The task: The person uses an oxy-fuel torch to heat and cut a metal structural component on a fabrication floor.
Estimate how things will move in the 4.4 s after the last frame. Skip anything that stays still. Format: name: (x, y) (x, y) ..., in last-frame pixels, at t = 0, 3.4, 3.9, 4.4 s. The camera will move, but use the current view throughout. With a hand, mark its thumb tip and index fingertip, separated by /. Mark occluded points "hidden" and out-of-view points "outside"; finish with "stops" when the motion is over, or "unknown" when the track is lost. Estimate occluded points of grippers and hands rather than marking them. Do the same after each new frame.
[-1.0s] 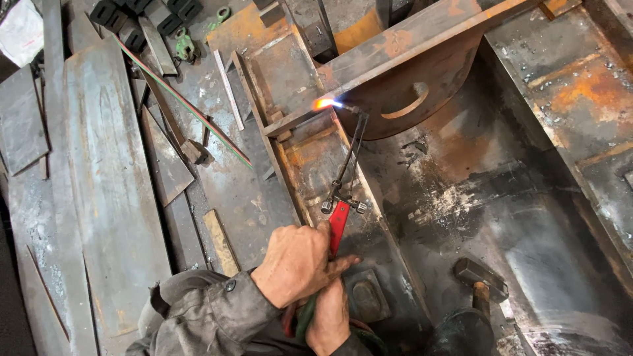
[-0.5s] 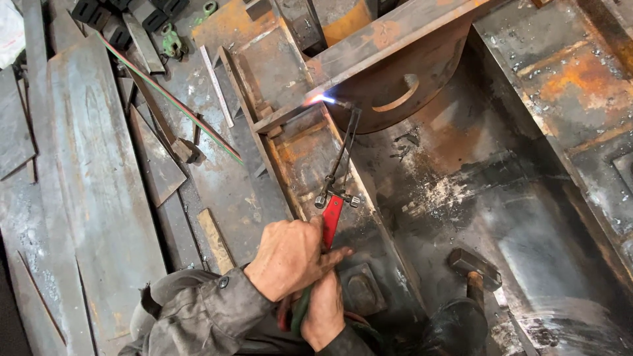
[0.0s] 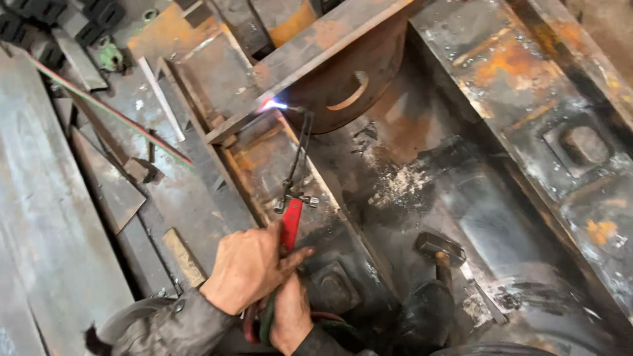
left hand: (309, 253)/(274, 240) (305, 247)/(274, 217) (304, 252)/(271, 224) (300, 256)/(267, 226)

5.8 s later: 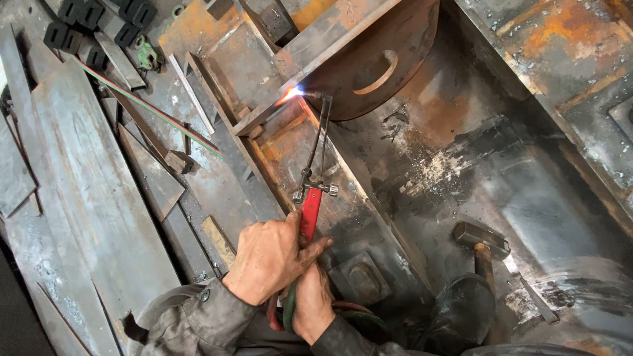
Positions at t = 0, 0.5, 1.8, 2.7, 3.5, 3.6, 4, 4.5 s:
red-handled oxy-fuel cutting torch: (314, 193) (314, 193) (313, 192) (313, 192) (311, 191) (311, 191) (318, 182) (305, 178)
left hand: (329, 243)/(292, 234) (327, 243)/(292, 234) (326, 242)/(292, 233) (328, 244)/(292, 234) (327, 243)/(289, 230) (327, 243)/(289, 233) (326, 245)/(291, 234) (324, 228)/(304, 231)
right hand: (306, 242)/(286, 237) (307, 244)/(286, 237) (305, 243)/(285, 242) (308, 241)/(285, 232) (306, 238)/(284, 239) (306, 240)/(285, 239) (307, 249)/(292, 249) (305, 251)/(324, 230)

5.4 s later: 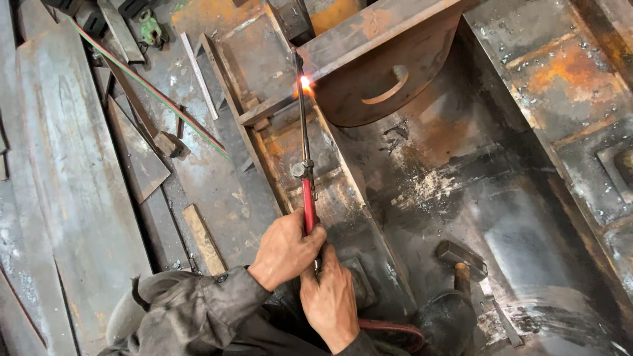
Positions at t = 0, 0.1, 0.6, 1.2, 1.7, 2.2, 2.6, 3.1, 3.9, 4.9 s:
red-handled oxy-fuel cutting torch: (307, 181) (305, 181) (304, 182) (329, 165) (312, 192) (310, 190) (348, 195) (343, 198) (338, 199) (337, 200)
left hand: (318, 228)/(306, 231) (318, 228)/(305, 230) (315, 226)/(306, 229) (332, 219)/(323, 232) (329, 240)/(320, 243) (325, 237)/(321, 236) (347, 231)/(340, 233) (336, 238)/(331, 224) (333, 234)/(325, 223) (334, 234)/(325, 225)
right hand: (301, 254)/(314, 251) (301, 254)/(314, 250) (302, 256)/(314, 251) (338, 204)/(348, 204) (317, 270)/(333, 255) (312, 270)/(328, 257) (331, 269)/(320, 269) (332, 263)/(312, 263) (332, 251)/(304, 255) (333, 252)/(303, 258)

